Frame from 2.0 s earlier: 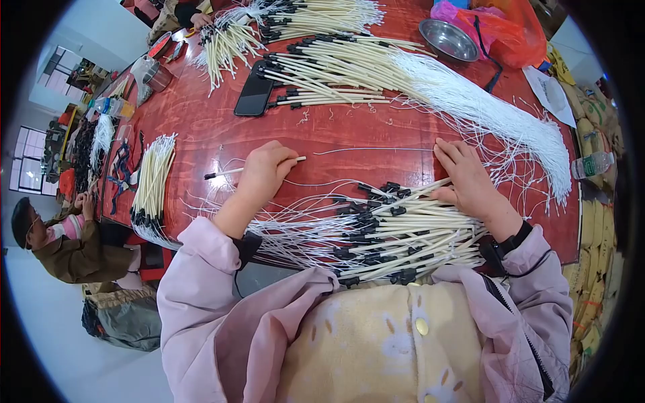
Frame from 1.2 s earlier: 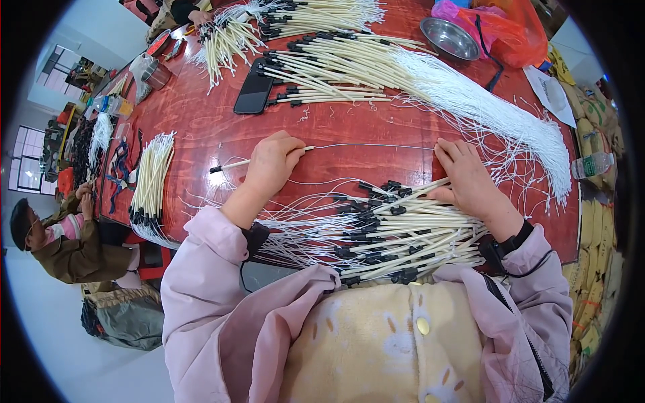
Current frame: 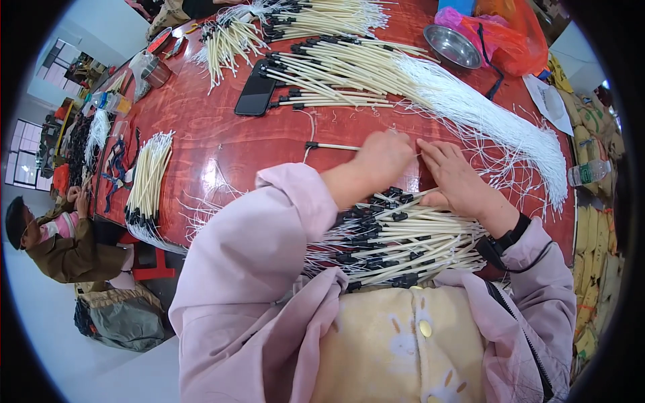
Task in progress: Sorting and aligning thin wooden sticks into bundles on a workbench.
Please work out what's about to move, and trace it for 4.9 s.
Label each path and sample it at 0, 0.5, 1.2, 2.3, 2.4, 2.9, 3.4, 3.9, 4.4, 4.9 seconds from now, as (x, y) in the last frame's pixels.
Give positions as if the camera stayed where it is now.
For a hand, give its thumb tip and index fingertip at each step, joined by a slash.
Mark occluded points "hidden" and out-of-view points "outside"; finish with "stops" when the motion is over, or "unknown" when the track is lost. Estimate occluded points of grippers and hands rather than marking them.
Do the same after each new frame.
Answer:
cream stick with black tip: (358, 149) (364, 149) (403, 160) (431, 193) (431, 193) (431, 193) hidden hidden hidden hidden
thin white string: (310, 126) (316, 125) (276, 173) hidden hidden hidden hidden hidden hidden hidden
thin white string: hidden hidden hidden hidden hidden (431, 148) (380, 169) (378, 167) stops
left hand: (397, 158)/(397, 157) (311, 152)/(299, 144) (173, 195)/(168, 192) (417, 137)/(407, 127) (418, 133)/(407, 124) (389, 143)/(383, 140) (309, 186)/(303, 185) (308, 173)/(301, 174) (329, 104)/(329, 95) (342, 96)/(348, 91)
right hand: (420, 202)/(427, 150) (413, 166)/(410, 144) (467, 172)/(473, 168) (461, 205)/(466, 182) (455, 202)/(459, 178) (458, 198)/(460, 171) (445, 183)/(446, 147) (440, 199)/(446, 157) (440, 205)/(447, 160) (438, 204)/(447, 161)

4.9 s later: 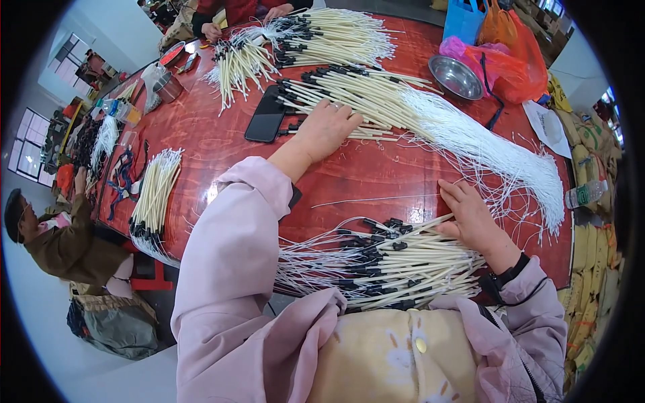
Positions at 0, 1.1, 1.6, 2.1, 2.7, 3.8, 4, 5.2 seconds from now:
thin white string: (375, 199) (371, 196) (377, 193) (416, 189) (292, 171) (225, 249) (181, 234) hidden
cream stick with black tip: hidden (258, 223) (272, 211) (356, 180) (371, 189) (354, 263) (367, 266) hidden
left hand: (346, 127)/(352, 123) (296, 210)/(296, 205) (314, 199)/(314, 194) (382, 192)/(382, 180) (264, 158)/(264, 150) (147, 221)/(148, 209) (121, 218)/(122, 207) (416, 149)/(411, 144)
right hand: (435, 233)/(445, 191) (432, 232)/(443, 188) (432, 231)/(444, 185) (422, 212)/(424, 170) (428, 196)/(429, 194) (403, 261)/(404, 247) (420, 261)/(425, 252) (469, 237)/(472, 202)

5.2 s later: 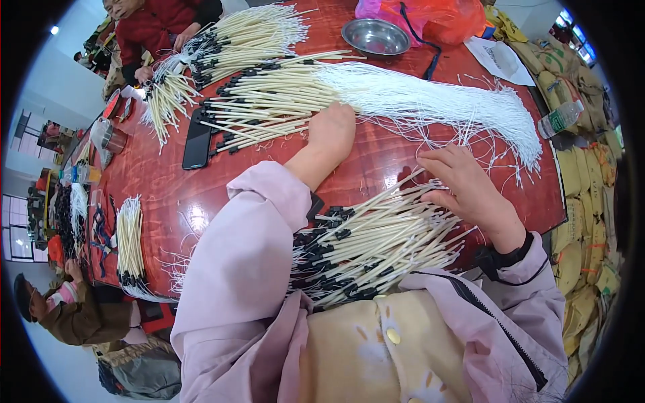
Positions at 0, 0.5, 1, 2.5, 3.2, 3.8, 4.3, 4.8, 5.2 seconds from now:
thin white string: hidden (362, 157) (326, 177) (311, 178) (312, 178) (358, 148) (253, 179) (227, 204) hidden
cream stick with black tip: hidden hidden hidden (215, 210) (219, 222) (295, 170) (298, 175) (348, 193) (385, 195)
left hand: (351, 124)/(346, 121) (307, 179)/(307, 175) (283, 193)/(279, 189) (240, 193)/(237, 189) (245, 204)/(244, 201) (336, 166)/(335, 164) (253, 177)/(242, 176) (137, 228)/(134, 228) (244, 202)/(235, 187)
right hand: (428, 203)/(420, 164) (417, 194)/(405, 155) (378, 205)/(373, 166) (384, 198)/(377, 161) (382, 202)/(378, 162) (364, 205)/(356, 164) (344, 178)/(335, 161) (410, 188)/(413, 184) (424, 230)/(427, 196)

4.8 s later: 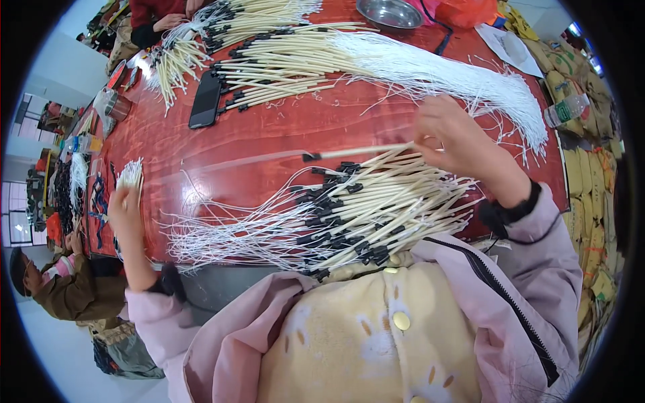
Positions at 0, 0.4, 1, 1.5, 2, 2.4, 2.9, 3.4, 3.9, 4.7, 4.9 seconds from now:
cream stick with black tip: (360, 150) (397, 154) hidden hidden hidden hidden hidden hidden hidden hidden hidden
thin white string: hidden hidden (366, 120) (320, 144) (322, 144) (315, 146) (315, 146) (315, 145) (321, 144) (255, 137) (239, 138)
cream stick with black tip: hidden hidden hidden hidden hidden hidden (212, 167) (214, 186) (221, 177) (305, 131) (315, 137)
left hand: (136, 190)/(132, 191) (251, 158)/(242, 143) (313, 153)/(314, 146) (265, 176)/(263, 173) (257, 149)/(249, 143) (284, 95)/(289, 87) (238, 151)/(237, 147) (235, 171)/(234, 166) (249, 162)/(249, 159) (256, 146)/(247, 141) (214, 138)/(209, 139)
right hand: (422, 150)/(426, 145) (436, 192)/(439, 158) (412, 163)/(404, 131) (380, 151)/(373, 108) (395, 183)/(392, 129) (394, 184)/(393, 131) (391, 179)/(392, 129) (389, 180)/(391, 128) (387, 180)/(393, 127) (356, 136)/(353, 123) (373, 136)/(374, 134)

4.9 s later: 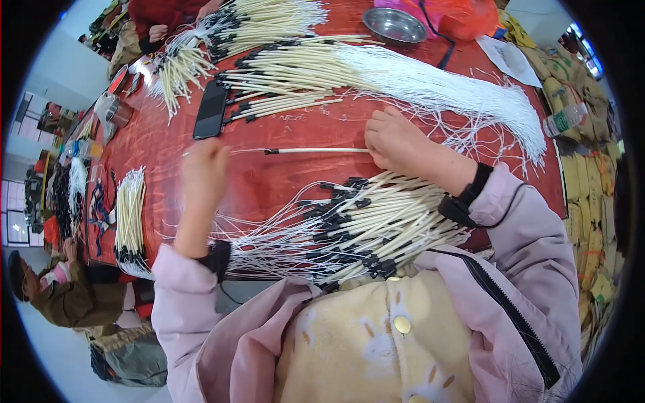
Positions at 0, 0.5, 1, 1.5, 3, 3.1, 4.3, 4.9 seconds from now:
thin white string: (242, 151) (270, 192) (232, 183) hidden hidden hidden hidden hidden
cream stick with black tip: (319, 150) (338, 179) (353, 174) (408, 165) hidden hidden hidden hidden
left hand: (217, 151)/(212, 151) (291, 211)/(278, 164) (166, 188)/(181, 181) (229, 179)/(220, 160) (261, 172)/(253, 171) (258, 171)/(250, 170) (210, 185)/(210, 181) (215, 185)/(215, 181)
right hand: (376, 150)/(377, 148) (414, 177)/(417, 176) (431, 172)/(435, 171) (455, 215)/(459, 183) (404, 198)/(396, 152) (405, 197)/(397, 151) (397, 192)/(393, 148) (395, 197)/(394, 149)

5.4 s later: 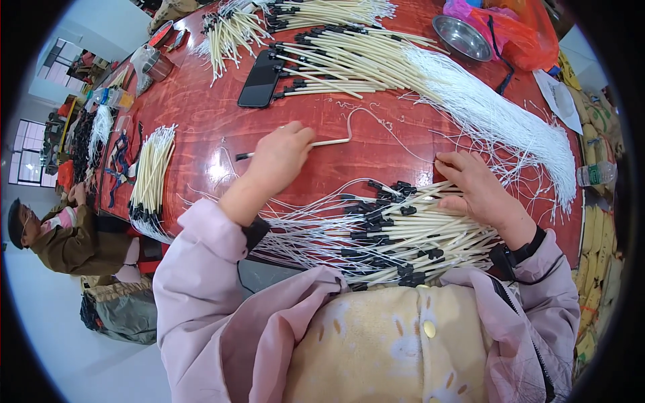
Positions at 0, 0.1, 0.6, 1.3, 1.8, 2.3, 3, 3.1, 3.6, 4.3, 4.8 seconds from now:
thin white string: (381, 121) (388, 117) (392, 121) (388, 131) (392, 134) (392, 156) (407, 160) (411, 160) (423, 160) (433, 154) (440, 152)
cream stick with black tip: (292, 148) (304, 144) (304, 146) (298, 151) (299, 149) (296, 158) (325, 140) (342, 139) (360, 146) (365, 146) (368, 147)
left hand: (308, 144)/(305, 141) (320, 140)/(317, 138) (341, 135)/(355, 117) (343, 134)/(355, 116) (343, 133)/(358, 117) (346, 144)/(354, 136) (372, 151)/(375, 144) (389, 149)/(393, 142) (400, 147)/(401, 140) (406, 146)/(404, 138) (414, 149)/(411, 142)
right hand: (438, 210)/(441, 163) (439, 209)/(441, 166) (440, 207)/(440, 167) (439, 208)/(440, 167) (437, 208)/(439, 166) (433, 207)/(436, 163) (438, 199)/(439, 162) (435, 197)/(435, 160) (435, 180)/(434, 140) (436, 161)/(437, 153) (444, 166)/(446, 156)

